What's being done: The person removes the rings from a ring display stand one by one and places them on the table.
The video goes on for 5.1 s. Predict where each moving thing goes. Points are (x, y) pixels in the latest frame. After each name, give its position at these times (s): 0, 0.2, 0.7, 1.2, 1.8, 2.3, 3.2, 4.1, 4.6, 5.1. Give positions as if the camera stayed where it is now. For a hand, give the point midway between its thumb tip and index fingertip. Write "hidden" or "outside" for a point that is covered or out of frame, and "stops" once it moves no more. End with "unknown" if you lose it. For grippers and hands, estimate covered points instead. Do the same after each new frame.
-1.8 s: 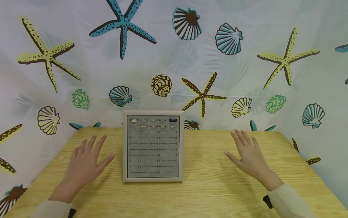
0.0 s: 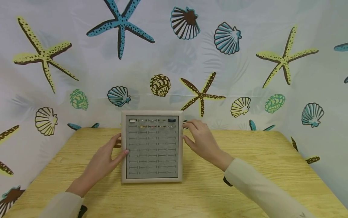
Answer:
thin silver ring: (171, 127) (171, 127) (171, 127) (171, 127) (170, 127) (170, 127) (184, 131) (198, 151) (199, 162) (200, 166)
right hand: (173, 129) (170, 127) (164, 126) (163, 125) (162, 125) (162, 124) (175, 128) (187, 146) (188, 156) (189, 161)

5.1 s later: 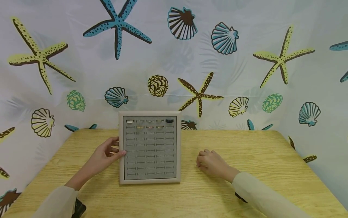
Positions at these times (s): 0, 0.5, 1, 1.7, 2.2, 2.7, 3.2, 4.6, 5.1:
right hand: (187, 162) (187, 162) (187, 155) (185, 139) (179, 130) (171, 123) (163, 121) stops

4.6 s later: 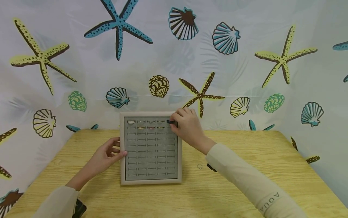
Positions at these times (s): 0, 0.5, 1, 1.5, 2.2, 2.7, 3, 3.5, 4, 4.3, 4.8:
wide black ring: (171, 122) (171, 122) (172, 122) (173, 122) (182, 125) (198, 141) (205, 150) (209, 162) (210, 165) stops
right hand: (163, 121) (164, 121) (164, 121) (166, 121) (174, 125) (188, 139) (194, 148) (197, 158) (198, 162) (198, 162) (196, 154)

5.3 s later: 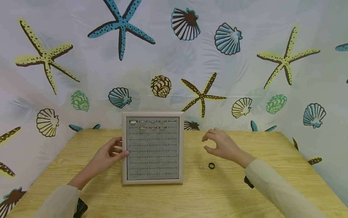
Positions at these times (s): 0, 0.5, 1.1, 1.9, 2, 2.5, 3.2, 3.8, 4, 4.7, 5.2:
thin ring with dark stone: (163, 128) (163, 128) (163, 128) (163, 128) (163, 128) (162, 128) (162, 128) (163, 127) (166, 128) (191, 142) (202, 162)
right hand: (191, 141) (183, 132) (169, 127) (156, 126) (156, 126) (155, 126) (156, 127) (157, 127) (161, 126) (182, 140) (191, 158)

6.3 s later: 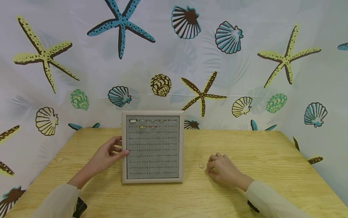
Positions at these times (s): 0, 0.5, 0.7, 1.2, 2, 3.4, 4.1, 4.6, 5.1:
thin gold ring: (162, 121) (162, 121) (162, 121) (162, 121) (162, 121) (162, 121) (164, 121) (171, 121) (190, 130)
right hand: (196, 167) (193, 160) (191, 154) (181, 141) (165, 124) (155, 120) (157, 120) (164, 120) (181, 128)

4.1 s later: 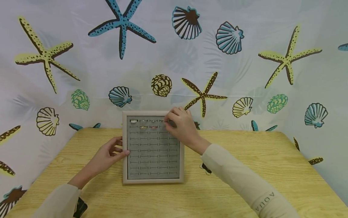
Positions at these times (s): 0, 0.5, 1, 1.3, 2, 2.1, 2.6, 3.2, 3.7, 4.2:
thin gold ring: (164, 121) (172, 122) (191, 130) (196, 142) (203, 157) (203, 158) stops
right hand: (157, 120) (165, 121) (181, 128) (187, 140) (192, 153) (193, 155) (192, 157) (192, 153) (189, 141) (180, 129)

